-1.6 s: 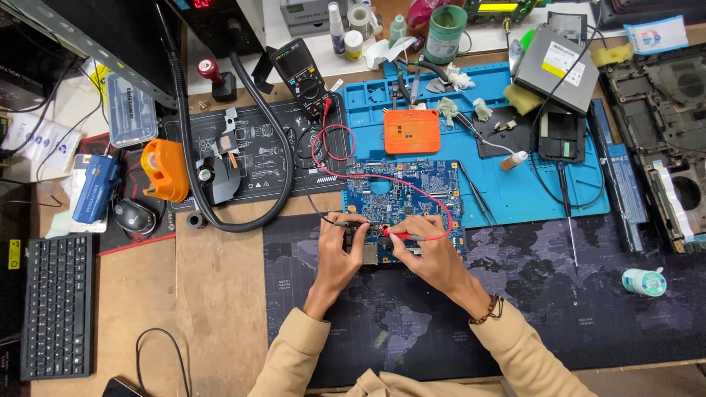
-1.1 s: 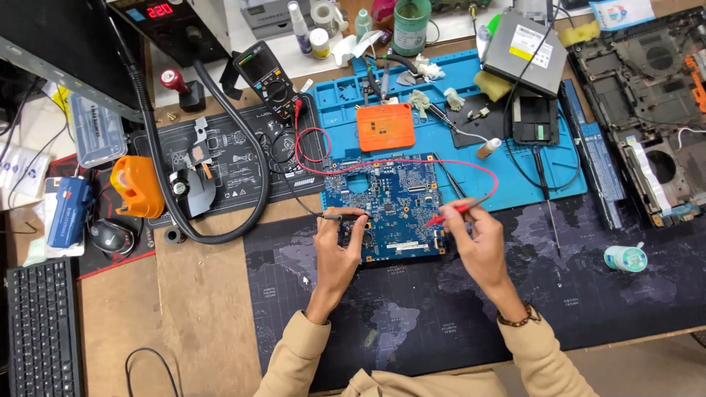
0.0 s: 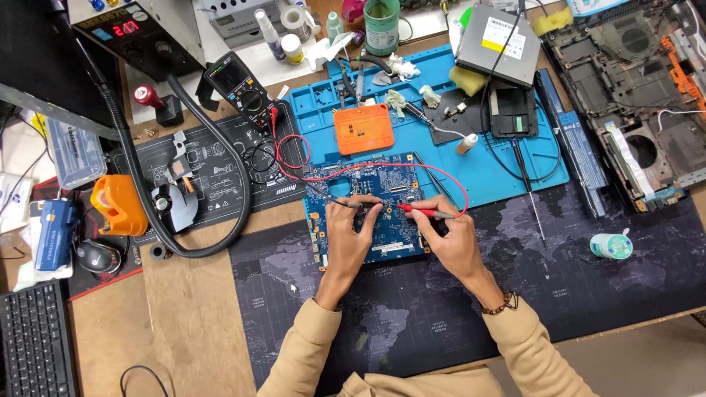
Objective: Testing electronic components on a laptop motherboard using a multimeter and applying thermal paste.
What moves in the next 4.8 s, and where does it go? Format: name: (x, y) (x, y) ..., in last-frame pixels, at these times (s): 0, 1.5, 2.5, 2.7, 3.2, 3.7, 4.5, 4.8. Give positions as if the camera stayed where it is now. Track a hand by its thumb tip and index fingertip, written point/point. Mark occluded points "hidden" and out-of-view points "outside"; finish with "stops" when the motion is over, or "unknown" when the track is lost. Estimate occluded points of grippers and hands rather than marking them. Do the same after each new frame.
blue laptop motherboard: (367, 212) (367, 212) (369, 210) (369, 208) (321, 209) (255, 226) (348, 202) (360, 206)
red multimeter probe: (424, 211) (244, 219) (233, 257) stops
black multimeter probe: (353, 204) (235, 217) (239, 256) stops
left hand: (381, 206)/(381, 206) (250, 227)/(237, 214) (334, 206)/(324, 183) (337, 209)/(333, 190) (345, 226)/(318, 193) (214, 237)/(216, 213) (282, 220)/(285, 203) (299, 218)/(300, 202)
right hand: (413, 214)/(409, 208) (347, 246)/(362, 251) (415, 199)/(420, 189) (418, 195)/(422, 185) (345, 190)/(322, 189) (305, 212)/(302, 196) (403, 189)/(405, 174) (411, 195)/(415, 180)

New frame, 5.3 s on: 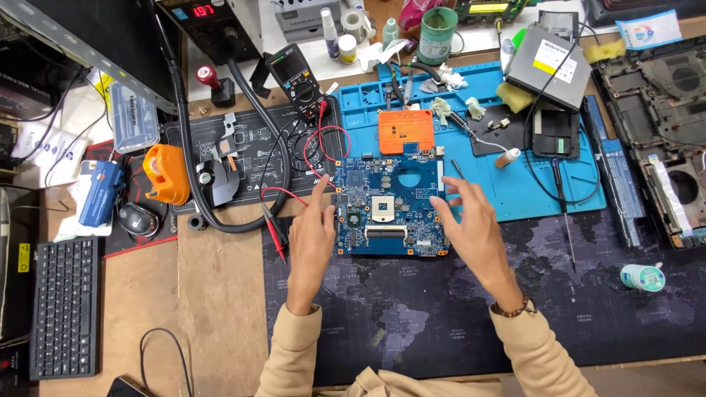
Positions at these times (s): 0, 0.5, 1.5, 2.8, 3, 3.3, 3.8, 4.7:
red multimeter probe: (275, 235) (270, 237) hidden (351, 186) (359, 195) (365, 202) stops
black multimeter probe: (281, 233) (270, 227) (154, 235) (431, 197) (424, 199) stops
left hand: (329, 212)/(328, 182) (259, 225)/(249, 212) (250, 226)/(252, 212) (367, 187)/(367, 179) (373, 191)/(369, 186) (378, 199)/(374, 192) stops
right hand: (436, 199)/(443, 180) (301, 241)/(294, 232) (182, 241)/(160, 228) (413, 195)/(408, 191) (408, 198)/(409, 193) (405, 199)/(404, 196) stops

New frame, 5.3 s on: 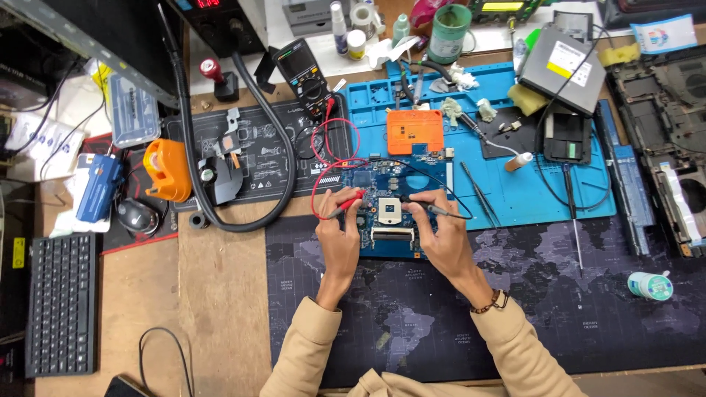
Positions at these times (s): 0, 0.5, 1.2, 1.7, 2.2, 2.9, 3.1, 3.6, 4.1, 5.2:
red multimeter probe: (345, 205) (338, 223) (339, 223) (339, 223) (339, 223) (340, 224) (340, 223) (339, 224) (362, 227) (393, 231)
black multimeter probe: (432, 208) (398, 204) (383, 175) (375, 177) (375, 175) (370, 178) (369, 177) (370, 178) (438, 197) (438, 212)
left hand: (359, 200)/(359, 196) (350, 218)/(348, 215) (351, 218)/(350, 215) (351, 218)/(350, 214) (351, 218)/(350, 215) (351, 218)/(350, 215) (351, 218)/(350, 215) (351, 218)/(351, 216) (374, 221)/(372, 217) (405, 228)/(405, 222)
right hand: (413, 204)/(409, 202) (386, 205)/(386, 206) (381, 173)/(380, 182) (370, 176)/(371, 185) (370, 175)/(368, 184) (366, 179)/(362, 184) (365, 179)/(360, 182) (368, 182)/(362, 181) (429, 199)/(420, 196) (428, 211)/(425, 208)

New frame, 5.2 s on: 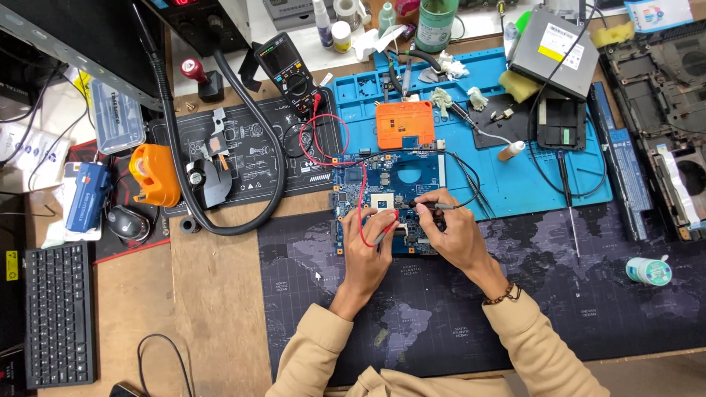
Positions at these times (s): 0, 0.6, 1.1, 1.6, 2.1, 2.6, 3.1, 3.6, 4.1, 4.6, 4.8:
black multimeter probe: (430, 206) (423, 193) (420, 190) (421, 190) (422, 192) (439, 196) (473, 221) (459, 228) stops
right hand: (420, 206)/(417, 202) (410, 198)/(411, 200) (408, 195)/(410, 198) (409, 196)/(410, 199) (411, 198)/(411, 200) (425, 199)/(420, 198) (456, 220)/(450, 219) (440, 227)/(437, 225) stops

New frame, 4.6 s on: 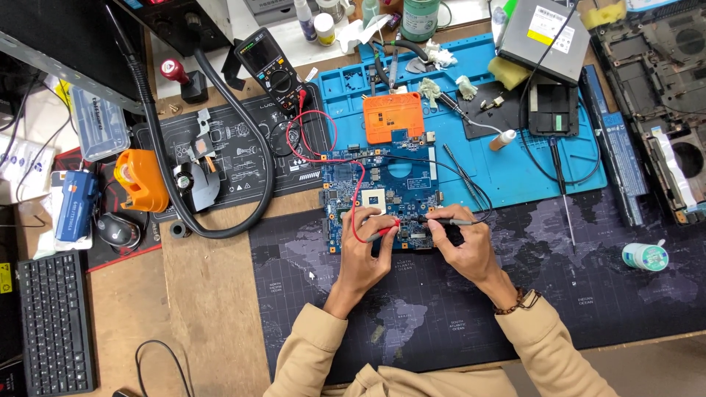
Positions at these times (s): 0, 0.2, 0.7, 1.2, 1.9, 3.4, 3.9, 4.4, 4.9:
red multimeter probe: (382, 232) (381, 232) (386, 227) (390, 226) (389, 226) (351, 183) stops
black multimeter probe: (450, 222) (450, 222) (452, 215) (454, 215) (454, 216) (410, 181) (408, 177) stops
left hand: (396, 227)/(396, 225) (396, 227)/(396, 225) (399, 221)/(400, 215) (403, 221)/(403, 215) (402, 221)/(403, 215) (361, 181)/(360, 179) stops
right hand: (431, 220)/(427, 218) (431, 221)/(427, 219) (438, 212)/(433, 208) (435, 213)/(432, 209) (437, 212)/(431, 209) (395, 182)/(393, 178) (395, 177)/(391, 172) stops

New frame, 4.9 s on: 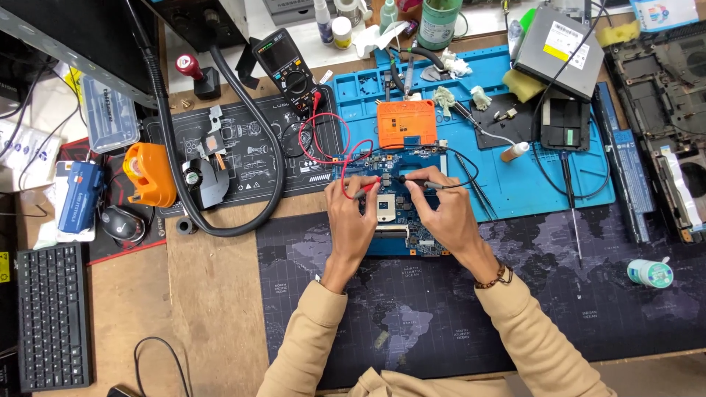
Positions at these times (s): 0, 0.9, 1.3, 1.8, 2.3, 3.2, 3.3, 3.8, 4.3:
red multimeter probe: (367, 187) (365, 195) (365, 194) (364, 194) (303, 181) (309, 177) stops
black multimeter probe: (422, 183) (427, 192) (427, 192) (426, 193) (420, 187) (419, 173) (419, 173) (413, 179) (392, 188)
left hand: (377, 186)/(377, 184) (376, 192)/(376, 190) (377, 192)/(377, 189) (376, 191)/(376, 190) (315, 175)/(316, 172) (320, 171)/(321, 168) stops
right hand: (409, 183)/(405, 180) (411, 189)/(406, 186) (409, 190)/(404, 187) (409, 191)/(405, 188) (405, 182)/(399, 177) (403, 170)/(400, 168) (403, 169)/(400, 166) (399, 175)/(396, 173) (385, 186)/(380, 179)

